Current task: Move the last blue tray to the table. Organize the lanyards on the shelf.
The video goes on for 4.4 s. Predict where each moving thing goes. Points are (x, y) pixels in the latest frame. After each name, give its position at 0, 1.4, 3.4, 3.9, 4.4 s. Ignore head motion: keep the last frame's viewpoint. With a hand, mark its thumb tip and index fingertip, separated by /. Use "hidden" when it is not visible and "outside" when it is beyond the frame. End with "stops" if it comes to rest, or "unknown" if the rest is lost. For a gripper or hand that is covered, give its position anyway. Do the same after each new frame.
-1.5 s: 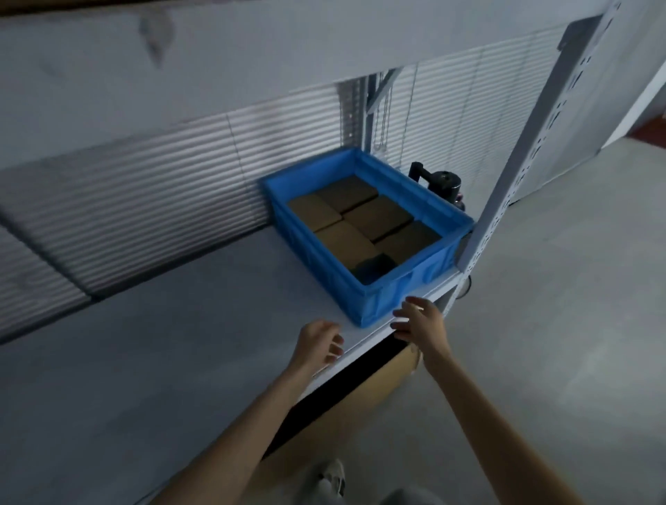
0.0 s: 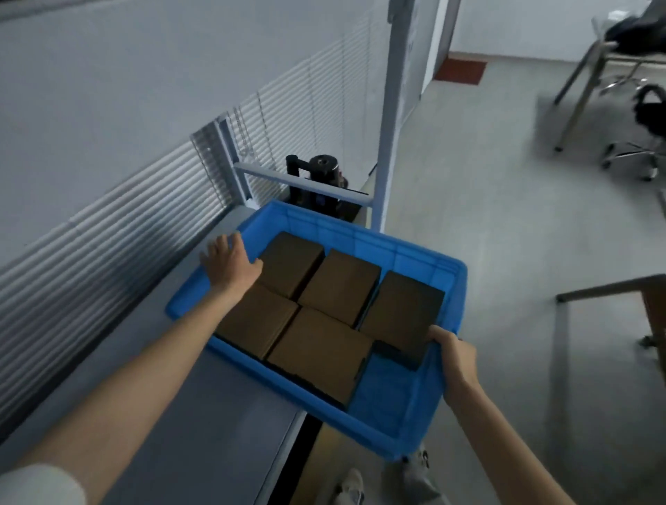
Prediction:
blue plastic tray with cardboard boxes: (325, 318) outside outside hidden hidden
left hand: (257, 262)/(234, 242) outside outside unknown
right hand: (424, 337)/(426, 342) outside outside outside outside

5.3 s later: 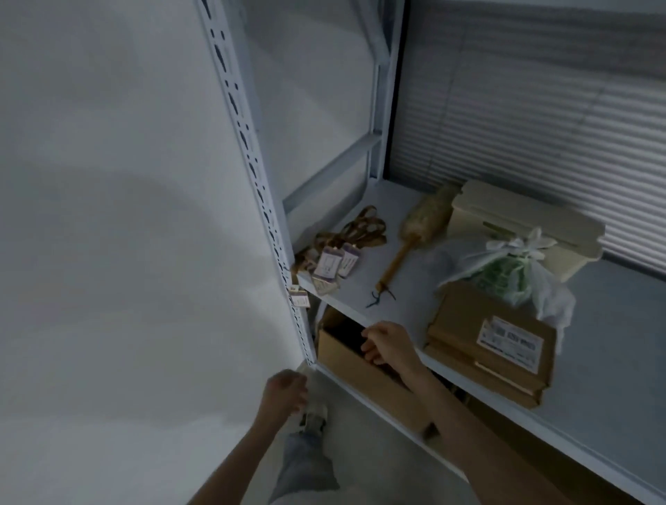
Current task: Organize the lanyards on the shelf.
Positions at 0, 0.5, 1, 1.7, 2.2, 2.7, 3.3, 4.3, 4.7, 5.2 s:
left hand: (299, 383)/(305, 389) (299, 281)/(292, 286) (298, 283)/(299, 285) (309, 251)/(311, 257) (310, 253)/(315, 255) (318, 240)/(322, 241) (304, 264)/(300, 260) (318, 274)/(313, 281) (317, 264)/(319, 266) (321, 254)/(320, 258)
right hand: (371, 336)/(365, 341) (330, 270)/(334, 259) (323, 273)/(328, 264) (354, 266)/(356, 250) (346, 260)/(360, 256) (331, 259)/(332, 264) (327, 269)/(338, 269) (349, 269)/(364, 262) (357, 257)/(358, 263) (338, 263)/(340, 272)

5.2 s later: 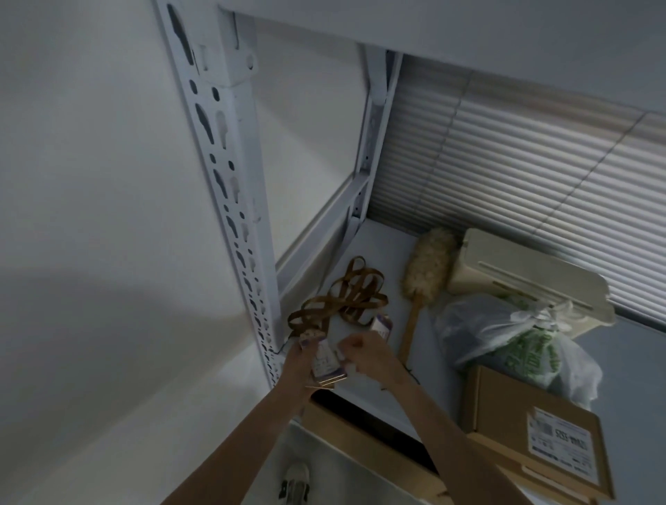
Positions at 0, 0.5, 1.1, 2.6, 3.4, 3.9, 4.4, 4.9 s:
bunch of brown lanyards with badges: (338, 318) (340, 311) (368, 294) (367, 280) (363, 301) (386, 256) (378, 278) (370, 287)
left hand: (324, 341)/(322, 343) (334, 349)/(327, 338) (370, 287)/(385, 297) (334, 308)/(347, 281) (348, 308)/(364, 276) (351, 339)/(349, 315) (380, 291)/(372, 305) (359, 294)/(360, 307)
right hand: (345, 348)/(350, 362) (385, 328)/(386, 336) (374, 319)/(375, 316) (397, 244)/(384, 227) (386, 272)/(375, 272) (420, 201)/(405, 173) (384, 220)/(368, 205) (388, 231)/(375, 218)

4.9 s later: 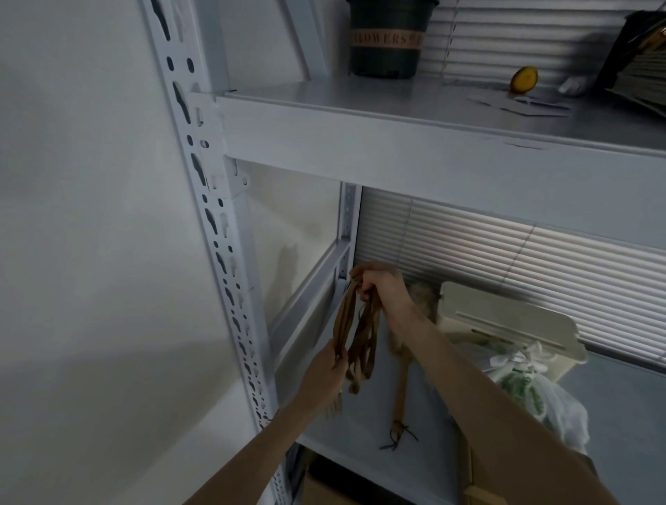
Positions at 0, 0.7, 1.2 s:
bunch of brown lanyards with badges: (354, 342) (357, 363) (354, 361)
left hand: (345, 350)/(347, 362) (348, 370)/(341, 370) (352, 387)/(326, 363)
right hand: (365, 289)/(352, 280) (370, 319)/(371, 311) (360, 322)/(362, 326)

